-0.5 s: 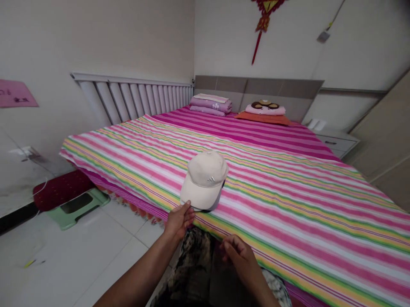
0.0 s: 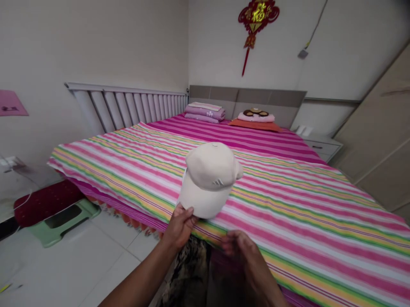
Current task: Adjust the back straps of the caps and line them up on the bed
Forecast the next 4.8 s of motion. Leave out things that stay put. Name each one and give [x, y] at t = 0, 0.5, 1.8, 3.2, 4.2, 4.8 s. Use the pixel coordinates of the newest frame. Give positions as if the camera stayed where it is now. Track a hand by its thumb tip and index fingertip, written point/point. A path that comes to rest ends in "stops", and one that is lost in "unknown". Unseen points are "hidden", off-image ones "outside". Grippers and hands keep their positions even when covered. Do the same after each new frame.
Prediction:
beige baseball cap: [209, 177] [246, 235] [238, 303] outside [234, 300] [234, 302]
left hand: [195, 207]/[192, 195] [203, 237]/[215, 234] [238, 249]/[241, 243] [249, 260]/[252, 252] [236, 241]/[234, 235] [238, 252]/[236, 237]
right hand: [238, 233]/[228, 235] [291, 232]/[278, 215] outside [255, 248]/[257, 258] [255, 256]/[260, 272] [248, 254]/[253, 271]

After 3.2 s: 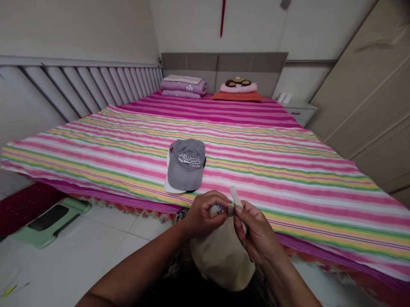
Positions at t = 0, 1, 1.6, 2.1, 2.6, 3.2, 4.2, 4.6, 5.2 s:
beige baseball cap: [222, 254] [218, 247] [218, 249] [218, 249] [218, 250] [215, 249] stops
left hand: [230, 215]/[232, 209] [217, 202]/[217, 199] [219, 211]/[218, 200] [221, 214]/[220, 201] [223, 215]/[221, 202] [222, 218]/[222, 207] [223, 220]/[224, 207] [219, 206]/[224, 208] [223, 216]/[224, 218]
right hand: [235, 205]/[237, 213] [234, 211]/[239, 222] [228, 211]/[234, 223] [227, 209]/[229, 221] [229, 209]/[231, 217] [228, 212]/[230, 220] [225, 216]/[232, 211] [225, 215]/[236, 212] [226, 214]/[237, 213]

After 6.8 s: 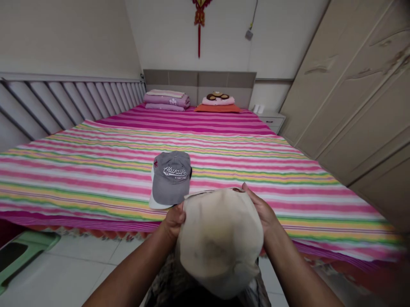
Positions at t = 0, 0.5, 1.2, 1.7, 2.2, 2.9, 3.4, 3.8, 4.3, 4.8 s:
beige baseball cap: [221, 239] [226, 230] [242, 216] [276, 166] [273, 177] [267, 180] stops
gray cap with white lettering: [172, 177] [172, 177] [172, 177] [172, 177] [172, 177] [172, 177] [171, 178] [164, 172] [185, 211] [194, 246]
right hand: [244, 184]/[240, 193] [255, 194]/[240, 196] [267, 246]/[254, 226] [290, 181]/[290, 179] [294, 186]/[292, 192] [198, 197]/[199, 200] [187, 184]/[186, 188] [181, 180]/[179, 176] [211, 216]/[202, 207] [222, 215]/[215, 221]

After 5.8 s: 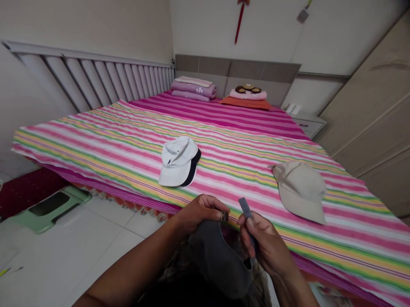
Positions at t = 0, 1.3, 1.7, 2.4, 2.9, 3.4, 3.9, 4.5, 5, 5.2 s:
left hand: [224, 217]/[227, 210] [224, 217]/[228, 211] [224, 216]/[229, 211] [223, 219]/[219, 212] [224, 212]/[221, 220] [221, 222]/[216, 223] [229, 225]/[230, 223] [228, 224]/[228, 221] [235, 233]/[241, 232] [237, 233]/[240, 230]
right hand: [244, 218]/[236, 221] [229, 219]/[232, 227] [227, 219]/[229, 225] [227, 217]/[231, 215] [225, 224]/[225, 217] [227, 226]/[229, 223] [231, 221]/[238, 220] [237, 221]/[237, 216] [241, 214]/[238, 219] [241, 212]/[239, 220]

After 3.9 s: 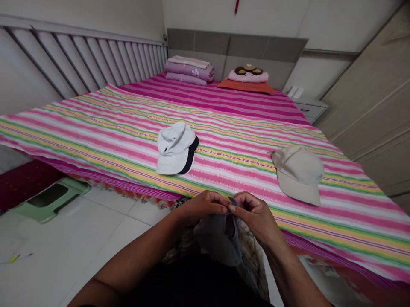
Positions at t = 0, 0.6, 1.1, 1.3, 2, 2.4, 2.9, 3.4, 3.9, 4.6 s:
left hand: [227, 210]/[228, 208] [226, 209]/[226, 206] [233, 217]/[239, 216] [235, 217]/[238, 214] [229, 216]/[232, 219] [229, 216]/[231, 218] [229, 215]/[232, 218] [229, 217]/[231, 218] [223, 209]/[228, 210] [223, 207]/[222, 209]
right hand: [229, 206]/[236, 205] [235, 206]/[235, 201] [239, 199]/[236, 204] [239, 198]/[237, 205] [235, 212]/[238, 213] [233, 210]/[235, 212] [232, 211]/[236, 213] [233, 219]/[234, 216] [225, 219]/[223, 199] [226, 217]/[226, 212]

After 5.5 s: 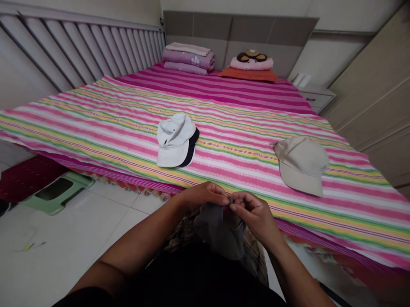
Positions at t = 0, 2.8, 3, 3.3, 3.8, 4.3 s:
gray cap with white lettering: [219, 230] [256, 158] [255, 157] [255, 155] [259, 157] [260, 157]
left hand: [226, 198]/[226, 202] [238, 130]/[250, 140] [239, 130]/[249, 139] [241, 142]/[241, 144] [243, 158]/[245, 152] [226, 165]/[226, 159]
right hand: [231, 204]/[230, 198] [275, 136]/[269, 138] [274, 138]/[273, 138] [274, 164]/[274, 162] [271, 174]/[273, 176] [271, 180]/[270, 187]

